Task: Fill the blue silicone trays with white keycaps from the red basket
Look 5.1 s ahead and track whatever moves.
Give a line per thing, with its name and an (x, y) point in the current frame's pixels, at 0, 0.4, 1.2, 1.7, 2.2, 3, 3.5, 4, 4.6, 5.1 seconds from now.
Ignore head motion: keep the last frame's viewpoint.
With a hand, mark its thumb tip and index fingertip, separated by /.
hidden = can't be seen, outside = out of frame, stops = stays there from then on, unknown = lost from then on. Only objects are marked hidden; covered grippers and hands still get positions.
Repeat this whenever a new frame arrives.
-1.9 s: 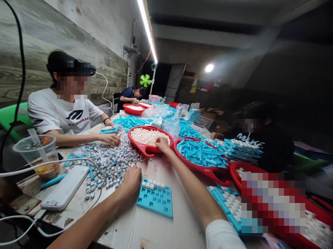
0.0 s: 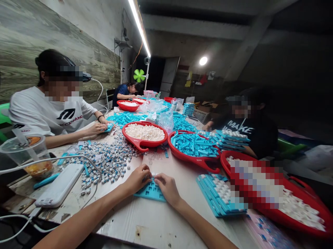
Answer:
right hand: (155, 179)/(154, 181) (155, 180)/(156, 184) (154, 188)/(155, 188) (153, 188)/(154, 187) (155, 186)/(155, 186) (156, 186)/(155, 186) (155, 185)/(154, 186) (153, 182)/(152, 182) stops

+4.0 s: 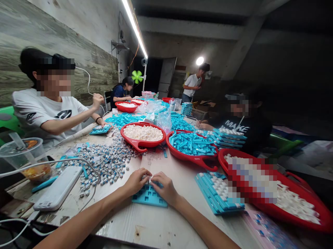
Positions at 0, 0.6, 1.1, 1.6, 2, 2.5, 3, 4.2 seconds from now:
right hand: (152, 182)/(151, 182) (151, 182)/(149, 184) (151, 182)/(151, 183) (151, 182)/(151, 183) (151, 182)/(151, 184) (155, 178)/(154, 178) (151, 182)/(150, 184) (152, 188)/(154, 190)

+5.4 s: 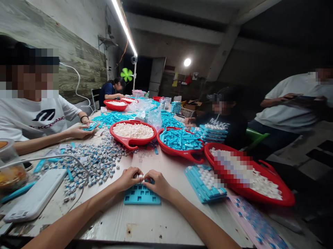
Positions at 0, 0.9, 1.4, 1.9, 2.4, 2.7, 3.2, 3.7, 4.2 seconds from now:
handful of white keycaps: hidden hidden hidden hidden hidden hidden hidden (142, 133) (149, 161)
left hand: (142, 178)/(142, 176) (143, 179)/(141, 175) (144, 178)/(142, 175) (143, 178)/(143, 174) (144, 179)/(143, 174) (143, 179)/(142, 174) (155, 203)/(152, 171) (155, 201)/(152, 171) (124, 165)/(127, 166)
right hand: (144, 183)/(144, 181) (143, 184)/(145, 179) (143, 185)/(144, 178) (144, 183)/(145, 178) (144, 181)/(144, 177) (143, 185)/(143, 177) (149, 128)/(147, 123) (142, 135)/(140, 135) (148, 157)/(146, 159)

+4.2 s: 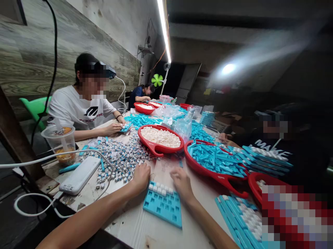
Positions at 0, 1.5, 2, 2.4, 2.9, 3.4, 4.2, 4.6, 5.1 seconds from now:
handful of white keycaps: (174, 176) hidden hidden hidden (172, 193) stops
left hand: (146, 172)/(148, 174) (170, 197)/(176, 197) (170, 200)/(177, 201) (171, 206)/(175, 204) (170, 201)/(174, 202) (169, 204)/(172, 201) (170, 200)/(172, 201) (171, 198)/(171, 198) (169, 200)/(170, 202)
right hand: (172, 172)/(170, 173) (173, 185)/(170, 188) (173, 185)/(168, 185) (173, 186)/(168, 186) (171, 186)/(167, 186) (170, 187)/(166, 187) (171, 186)/(167, 187) (170, 185)/(167, 186) (170, 187)/(167, 189)

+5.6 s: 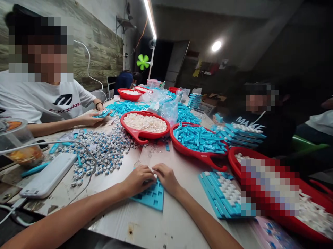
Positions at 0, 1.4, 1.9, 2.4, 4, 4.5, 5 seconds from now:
blue silicone tray: (148, 191) (149, 193) (157, 185) (163, 178) hidden hidden (157, 179)
left hand: (155, 181)/(156, 183) (150, 181)/(157, 180) (161, 171)/(165, 167) (161, 182)/(159, 182) (159, 182)/(160, 182) unknown

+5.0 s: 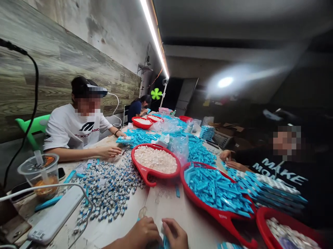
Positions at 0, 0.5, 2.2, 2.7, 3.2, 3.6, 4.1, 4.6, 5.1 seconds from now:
blue silicone tray: (159, 242) outside outside outside outside outside outside stops
handful of white keycaps: hidden (157, 237) hidden (157, 239) (158, 233) (160, 229) (163, 227) (151, 232) (152, 234)
left hand: (161, 244)/(160, 244) (154, 243)/outside unknown
right hand: (163, 223)/(160, 222) (157, 228)/(156, 228) (157, 236)/(156, 230) (157, 237)/(156, 231) (156, 235)/(155, 230) (160, 226)/(159, 225) (165, 228)/(164, 227) (153, 241)/(150, 238) (153, 243)/(151, 245)

